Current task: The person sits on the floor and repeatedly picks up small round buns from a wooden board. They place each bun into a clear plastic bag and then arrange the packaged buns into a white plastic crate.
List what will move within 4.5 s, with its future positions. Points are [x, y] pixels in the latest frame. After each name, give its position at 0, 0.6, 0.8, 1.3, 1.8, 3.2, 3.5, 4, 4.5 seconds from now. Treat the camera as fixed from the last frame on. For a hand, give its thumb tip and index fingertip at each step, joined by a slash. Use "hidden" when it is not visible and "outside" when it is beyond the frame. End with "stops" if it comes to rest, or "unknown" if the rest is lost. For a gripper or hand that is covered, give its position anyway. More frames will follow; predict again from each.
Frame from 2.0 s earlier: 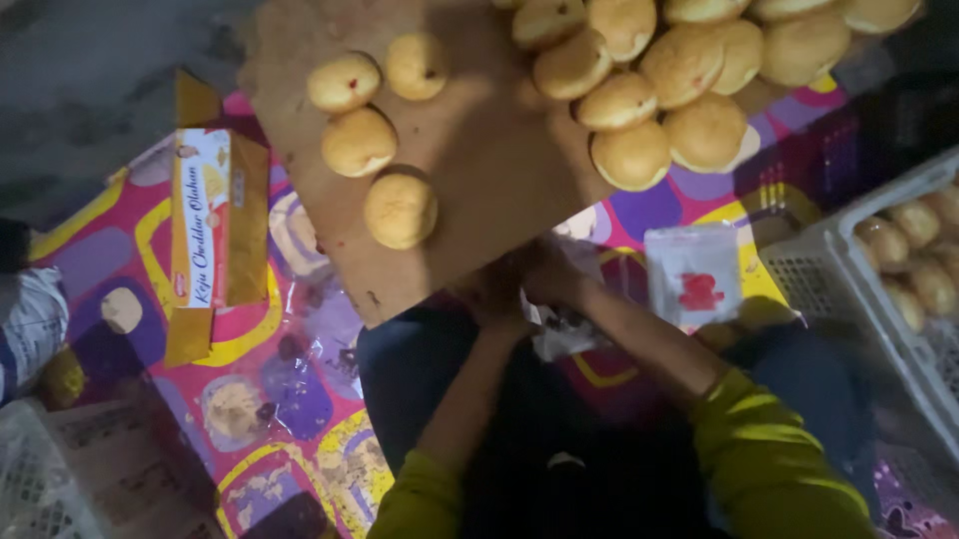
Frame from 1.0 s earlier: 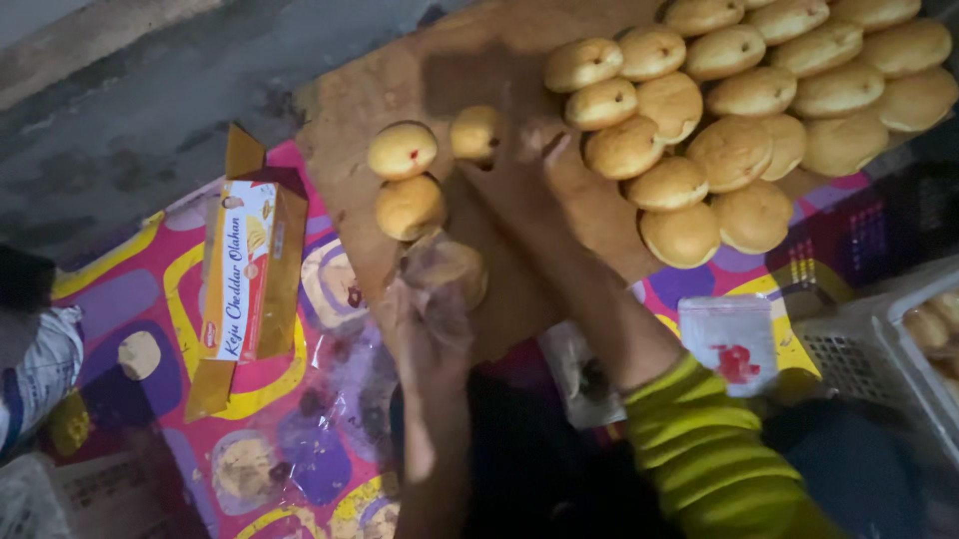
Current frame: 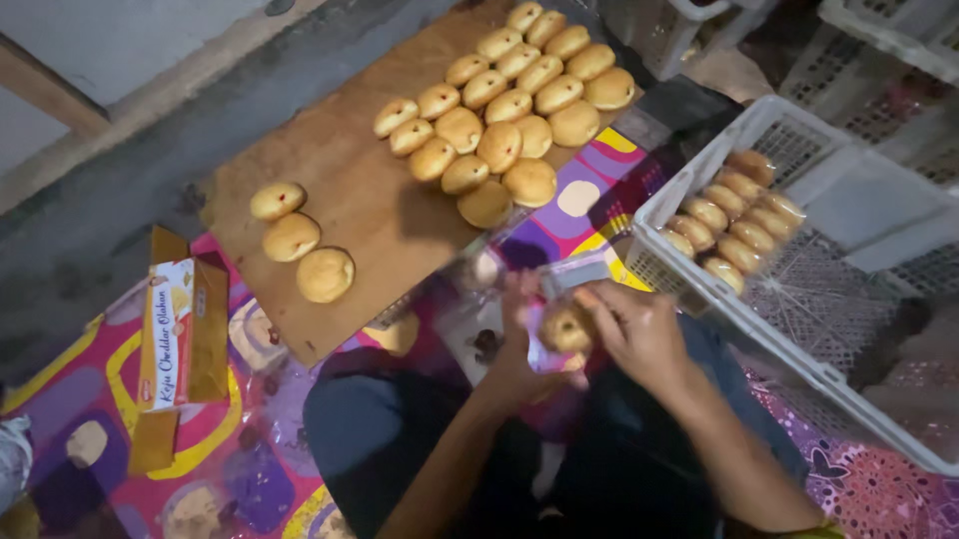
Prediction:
round bun with dark filling: [566, 328] [595, 402] [618, 432] [562, 389] [647, 439] [777, 424] [800, 218] [755, 234] [751, 230]
clear plastic bag with dark logo: [560, 328] [588, 391] [615, 424] [565, 389] [648, 426] [773, 421] [799, 219] [755, 234] [751, 230]
left hand: [567, 356]/[535, 294] [571, 373]/[590, 373] [602, 413]/[617, 404] [570, 396]/[591, 386] [649, 385]/[665, 377] [674, 419]/[679, 399] [678, 300]/[672, 295] [672, 303]/[671, 306] [668, 318]/[666, 320]
right hand: [584, 299]/[581, 292] [638, 393]/[617, 358] [638, 414]/[618, 366] [701, 413]/[709, 357] [646, 412]/[649, 385] [779, 448]/[780, 407] [795, 236]/[808, 224] [758, 243]/[772, 231] [732, 241]/[746, 225]

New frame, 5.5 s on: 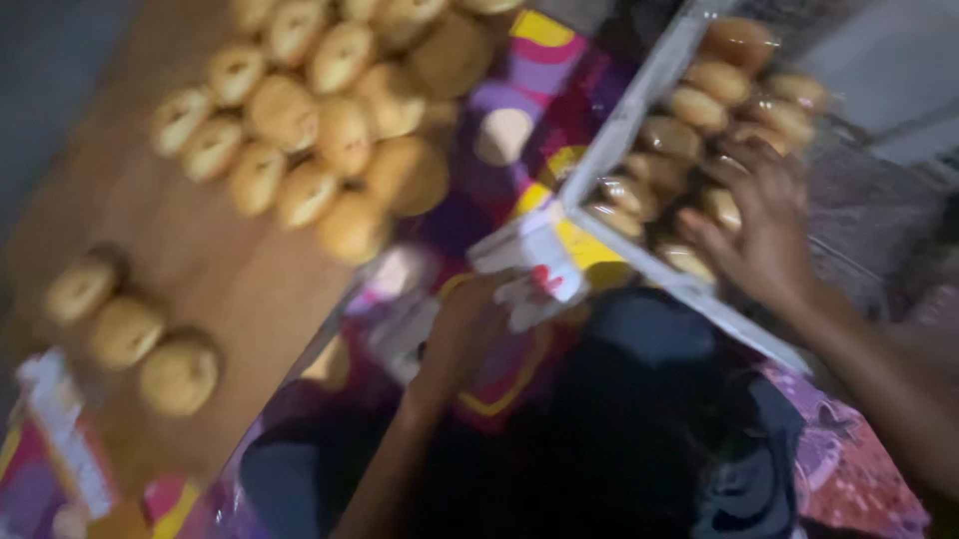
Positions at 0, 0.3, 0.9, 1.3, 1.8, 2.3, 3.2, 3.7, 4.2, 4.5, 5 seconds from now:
round bun with red filling: [81, 287] [81, 287] [81, 287] [81, 287] [81, 287] [81, 287] [123, 263] [340, 372] [442, 411] [450, 407] [474, 457]
clear plastic bag with red logo: hidden hidden [536, 272] [536, 272] [523, 280] [436, 318] [183, 340] [265, 314] [395, 422] [421, 425] [462, 480]
left hand: [509, 311]/[512, 276] [367, 397]/[356, 372] [441, 352]/[381, 327] [468, 335]/[431, 295] [502, 287]/[478, 255] [444, 323]/[408, 305] [153, 344]/[176, 320] [211, 310]/[235, 282] [389, 398]/[414, 361] [419, 413]/[447, 367] [399, 429]/[498, 391]
right hand: [688, 226]/[710, 179] [559, 304]/[559, 282] [435, 330]/[450, 287] [499, 269]/[499, 245] [514, 277]/[521, 262] [483, 335]/[441, 327] [135, 292]/[109, 243] [324, 432]/[364, 315] [415, 488]/[486, 385] [473, 484]/[525, 400] [488, 506]/[473, 488]

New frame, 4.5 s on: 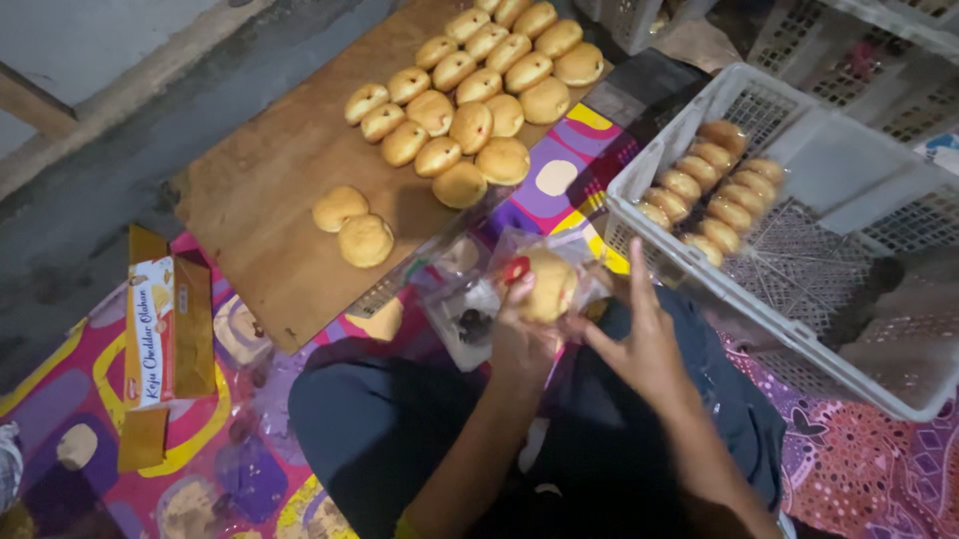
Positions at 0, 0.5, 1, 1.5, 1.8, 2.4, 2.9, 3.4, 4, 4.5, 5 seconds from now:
round bun with red filling: [545, 287] [553, 334] [584, 394] [529, 380] [545, 407] [571, 394] [559, 411] [665, 414] [634, 384] [786, 296] [736, 269]
clear plastic bag with red logo: [536, 279] [553, 330] [581, 386] [532, 370] [545, 398] [574, 391] [562, 411] [667, 409] [635, 381] [786, 296] [736, 269]
left hand: [528, 282]/[545, 263] [507, 300]/[566, 304] [547, 366]/[556, 358] [501, 343]/[521, 338] [528, 363]/[538, 346] [561, 358]/[564, 352] [574, 407]/[583, 411] [655, 355]/[668, 360] [597, 390]/[594, 380] [575, 347]/[571, 331] [514, 313]/[515, 306]
right hand: [568, 319]/[625, 229] [583, 324]/[576, 308] [593, 355]/[584, 335] [656, 320]/[649, 301] [549, 380]/[545, 350] [591, 376]/[572, 343] [671, 413]/[670, 327] [693, 391]/[685, 370] [682, 399]/[683, 400] [781, 316]/[796, 277] [728, 256]/[728, 247]

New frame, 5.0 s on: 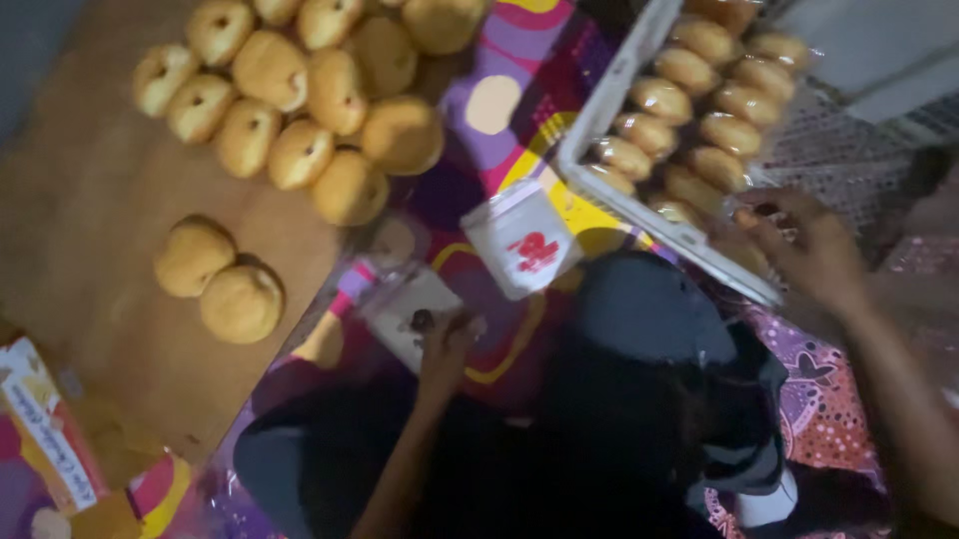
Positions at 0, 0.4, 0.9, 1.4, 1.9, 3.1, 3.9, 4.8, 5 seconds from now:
round bun with red filling: [754, 228] [728, 248] stops
round golden bun: [241, 304] [241, 304] [241, 304] [241, 304] [348, 388] [499, 373] [482, 376] [560, 472] [573, 488]
clear plastic bag with red logo: [754, 228] [728, 248] stops
clear plastic bag with red logo: [521, 240] [507, 247] [517, 258] [200, 414] [309, 346] [471, 364] [481, 379] outside [570, 489]
left hand: [473, 322]/[475, 306] [512, 285]/[466, 223] [492, 264]/[464, 224] [143, 437]/[161, 408] [234, 372]/[251, 345] [454, 441]/[456, 362] [492, 454]/[424, 358] outside outside
right hand: [745, 222]/[744, 202] [500, 242]/[505, 237] [523, 261]/[533, 253] [318, 378]/[309, 325] [355, 433]/[371, 318] [474, 477]/[590, 374] [501, 418]/[485, 406] [625, 490]/[603, 401] outside/[560, 492]

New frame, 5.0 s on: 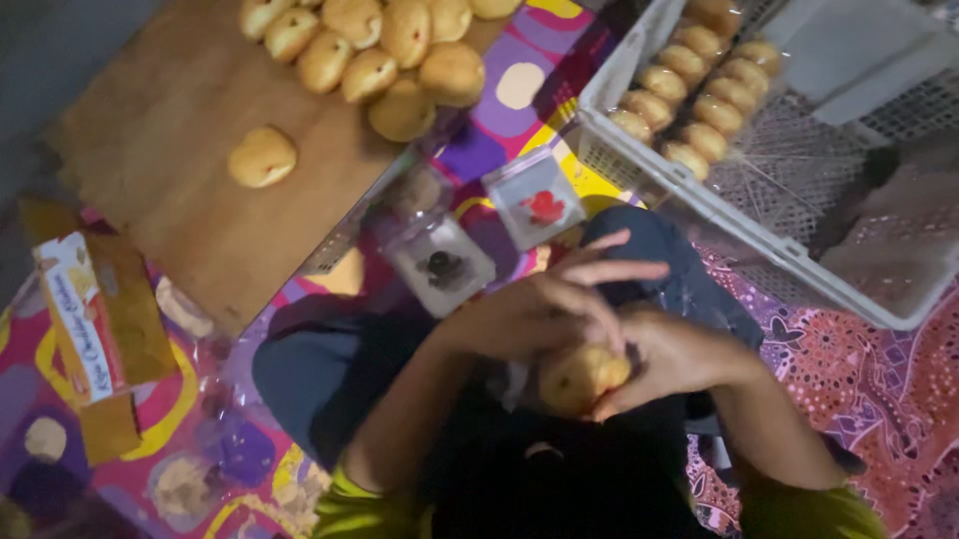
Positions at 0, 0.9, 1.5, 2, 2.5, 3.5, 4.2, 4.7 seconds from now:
round golden bun: [581, 377] [602, 306] [789, 195] [707, 196] [717, 194] stops
round golden bun: [262, 157] [262, 157] [262, 157] [262, 157] [262, 157] [262, 157] [262, 157] [381, 238]
clear plastic bag with red logo: [578, 377] [601, 305] [789, 197] [707, 196] [717, 194] stops
clear plastic bag with red logo: hidden [531, 197] [531, 197] [531, 197] [527, 214] [534, 212] [249, 250] [368, 231]
left hand: [602, 346]/[622, 336] [574, 311]/[566, 312] [563, 279]/[566, 269] [500, 224]/[490, 210] [527, 233]/[485, 189] [526, 238]/[487, 190] [183, 276]/[208, 244] [324, 236]/[357, 209]
right hand: [605, 415]/[576, 358] [647, 312]/[645, 316] [786, 212]/[804, 179] [686, 186]/[692, 171] [514, 218]/[518, 210] [525, 221]/[528, 212] [272, 184]/[260, 105] [405, 265]/[412, 163]

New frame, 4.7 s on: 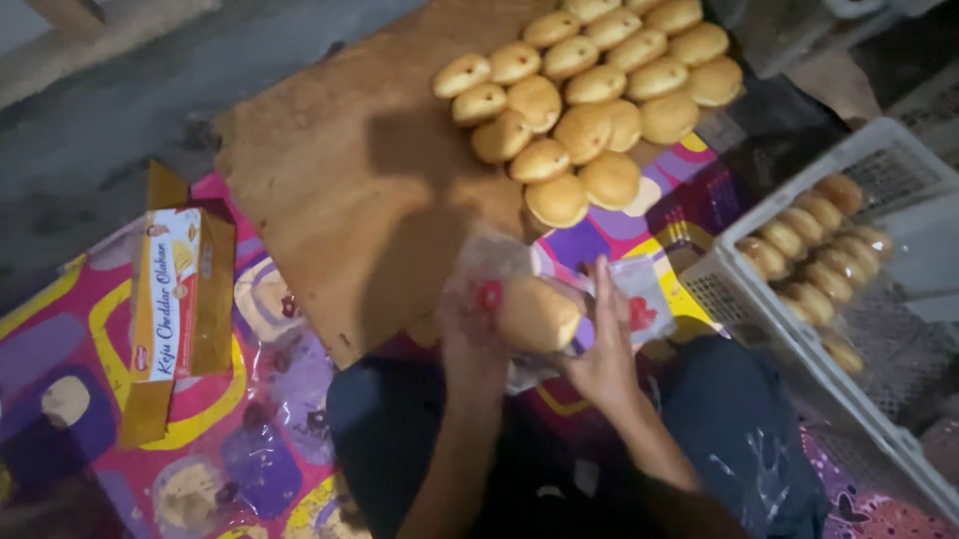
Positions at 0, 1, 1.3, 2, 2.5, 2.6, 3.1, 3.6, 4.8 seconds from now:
round golden bun: [538, 313] [663, 481] [648, 486] [634, 507] [725, 464] [731, 432] [717, 467] [865, 332] hidden
clear plastic bag with red logo: [506, 295] [661, 470] [656, 479] [631, 518] [726, 458] [733, 433] [719, 467] [861, 332] hidden
left hand: [466, 289]/[502, 271] [638, 446]/[637, 445] [643, 446]/[662, 445] [689, 493]/[701, 495] [721, 417]/[732, 414] [725, 429]/[724, 421] [684, 458]/[684, 451] [606, 376]/[607, 361] [513, 368]/[479, 314]
right hand: [542, 342]/[607, 258] [680, 439]/[692, 434] [711, 469]/[714, 433] [675, 491]/[666, 441] [787, 450]/[767, 436] [793, 461]/[783, 447] [785, 494]/[776, 455] [855, 345]/[864, 322] [505, 336]/[502, 327]

